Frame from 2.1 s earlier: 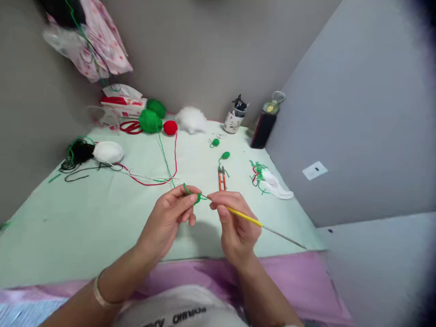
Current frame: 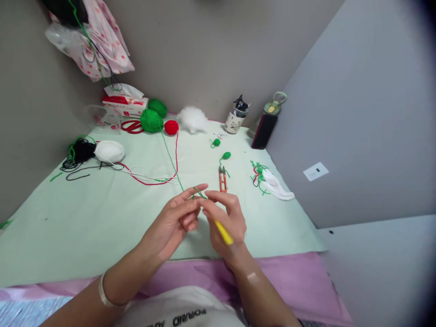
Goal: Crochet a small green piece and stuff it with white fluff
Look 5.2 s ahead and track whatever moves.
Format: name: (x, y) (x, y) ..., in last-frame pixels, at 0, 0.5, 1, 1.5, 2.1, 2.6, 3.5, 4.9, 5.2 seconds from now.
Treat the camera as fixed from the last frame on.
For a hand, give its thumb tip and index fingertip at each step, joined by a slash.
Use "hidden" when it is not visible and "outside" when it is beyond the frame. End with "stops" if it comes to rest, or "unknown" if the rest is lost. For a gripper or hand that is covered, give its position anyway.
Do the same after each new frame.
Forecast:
yellow-handled crochet hook: (224, 233) (227, 219) (240, 196) (210, 235) (216, 227) (232, 192) (216, 161) (212, 167) (213, 165)
small green crochet piece: (203, 199) (202, 200) (203, 200) (204, 199) (199, 194) (203, 191) (197, 161) stops
left hand: (204, 196)/(207, 186) (206, 198)/(206, 183) (206, 200)/(207, 184) (205, 194)/(206, 182) (204, 194)/(208, 185) (207, 190)/(207, 178) (197, 160)/(197, 157) (190, 168)/(194, 152) (189, 163)/(192, 157)
right hand: (209, 209)/(199, 203) (208, 205)/(198, 198) (219, 193)/(210, 193) (206, 212)/(192, 205) (208, 205)/(197, 200) (205, 192)/(203, 187) (196, 161)/(201, 162) (192, 167)/(199, 167) (191, 166)/(200, 166)

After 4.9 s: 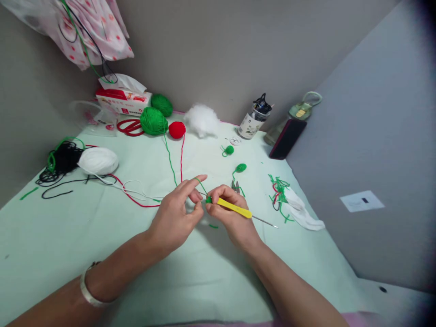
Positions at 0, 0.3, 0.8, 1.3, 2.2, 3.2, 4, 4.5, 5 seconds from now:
yellow-handled crochet hook: (235, 208) (237, 207) (241, 202) (244, 223) (267, 288) (278, 301) (271, 262) outside (284, 305)
small green crochet piece: (209, 200) (208, 198) (210, 197) (214, 206) (216, 258) (212, 267) stops
left hand: (201, 203)/(208, 177) (201, 199)/(205, 189) (204, 193)/(209, 177) (213, 203)/(211, 177) (220, 254)/(210, 209) (214, 261)/(200, 202) (214, 262)/(208, 211) (210, 260)/(203, 211) (214, 265)/(214, 225)
right hand: (205, 205)/(214, 205) (204, 205)/(216, 203) (210, 199)/(222, 201) (213, 208)/(214, 204) (220, 256)/(218, 268) (235, 276)/(214, 271) (243, 256)/(225, 258) (214, 285)/(183, 299) (237, 273)/(220, 279)

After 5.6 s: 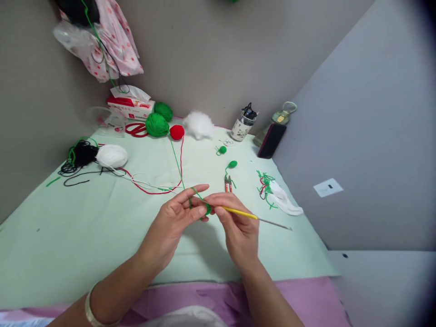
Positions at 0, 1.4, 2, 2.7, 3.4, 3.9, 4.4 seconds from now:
yellow-handled crochet hook: (241, 213) (255, 208) (250, 209) (245, 224) (246, 210) (251, 202) (242, 202)
left hand: (208, 203)/(208, 185) (209, 204)/(209, 198) (208, 207)/(206, 188) (213, 207)/(200, 179) (205, 203)/(202, 184) (204, 204)/(208, 191) (209, 206)/(209, 192)
right hand: (220, 206)/(212, 204) (236, 204)/(224, 205) (231, 206)/(218, 207) (218, 212)/(211, 208) (226, 206)/(218, 205) (237, 200)/(228, 202) (228, 203)/(220, 209)

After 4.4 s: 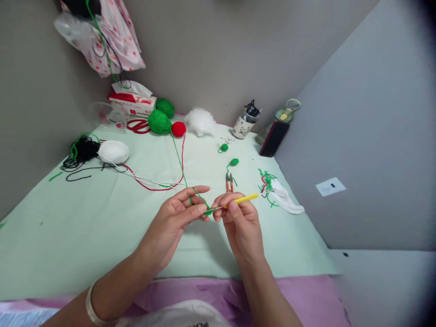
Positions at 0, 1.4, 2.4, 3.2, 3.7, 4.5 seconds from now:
yellow-handled crochet hook: (244, 199) (247, 206) (249, 201) (259, 228) (247, 239) (259, 222)
right hand: (229, 199)/(221, 205) (227, 201)/(218, 202) (235, 200)/(225, 200) (229, 217)/(220, 211) (219, 222)/(209, 220) (232, 212)/(223, 205)

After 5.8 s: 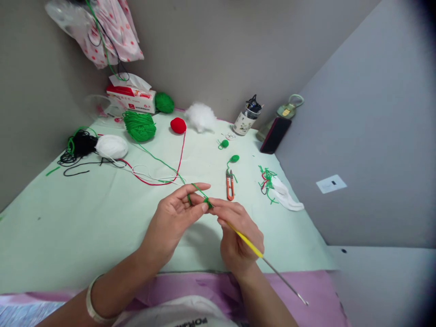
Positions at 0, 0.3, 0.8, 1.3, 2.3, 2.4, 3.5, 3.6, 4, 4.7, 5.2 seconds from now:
yellow-handled crochet hook: (248, 243) (236, 238) (258, 212) (248, 211) (251, 198) (250, 197) (259, 203) (251, 205) (255, 206) (256, 212) (251, 218)
small green crochet piece: (208, 203) (207, 202) (203, 204) (209, 205) (205, 210) (205, 209) (198, 196) (204, 200) (203, 199) (204, 201) (207, 204)
left hand: (210, 202)/(209, 187) (210, 201)/(207, 183) (207, 199)/(208, 182) (213, 202)/(211, 179) (208, 205)/(217, 191) (210, 204)/(217, 191) (202, 191)/(201, 176) (206, 194)/(207, 182) (205, 196)/(204, 192) (206, 197)/(204, 195) (211, 199)/(209, 199)
right hand: (220, 217)/(211, 214) (214, 215)/(206, 207) (236, 204)/(228, 203) (225, 206)/(218, 204) (238, 195)/(231, 198) (238, 194)/(230, 198) (239, 197)/(231, 196) (233, 199)/(225, 197) (234, 199)/(227, 199) (232, 202)/(223, 202) (226, 207)/(218, 204)

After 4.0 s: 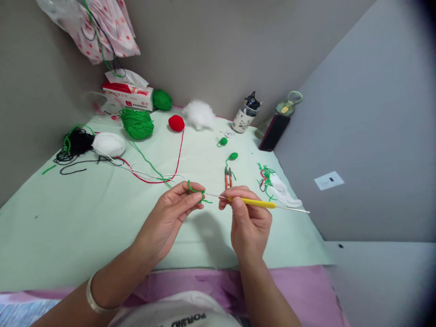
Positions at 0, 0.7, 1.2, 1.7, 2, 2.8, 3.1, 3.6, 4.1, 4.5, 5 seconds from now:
yellow-handled crochet hook: (255, 203) (255, 208) (251, 214) (260, 206) (258, 209) (254, 222) (255, 215) (229, 230) (247, 204) (252, 197) (239, 244)
small green crochet piece: (202, 196) (203, 198) (207, 201) (205, 200) (205, 200) (210, 204) (210, 206) (208, 202) (210, 204) (207, 204) (205, 203)
left hand: (205, 192)/(203, 189) (206, 194)/(204, 192) (210, 196)/(208, 196) (208, 196)/(207, 192) (207, 196)/(205, 193) (214, 199)/(213, 188) (214, 201)/(215, 193) (214, 202)/(203, 171) (215, 203)/(212, 183) (210, 202)/(209, 183) (210, 203)/(205, 183)
right hand: (233, 196)/(227, 195) (231, 199)/(223, 198) (225, 204)/(217, 201) (238, 197)/(230, 195) (235, 200)/(227, 200) (228, 205)/(221, 202) (230, 202)/(222, 197) (213, 208)/(204, 200) (224, 198)/(216, 198) (236, 196)/(223, 198) (214, 219)/(203, 209)

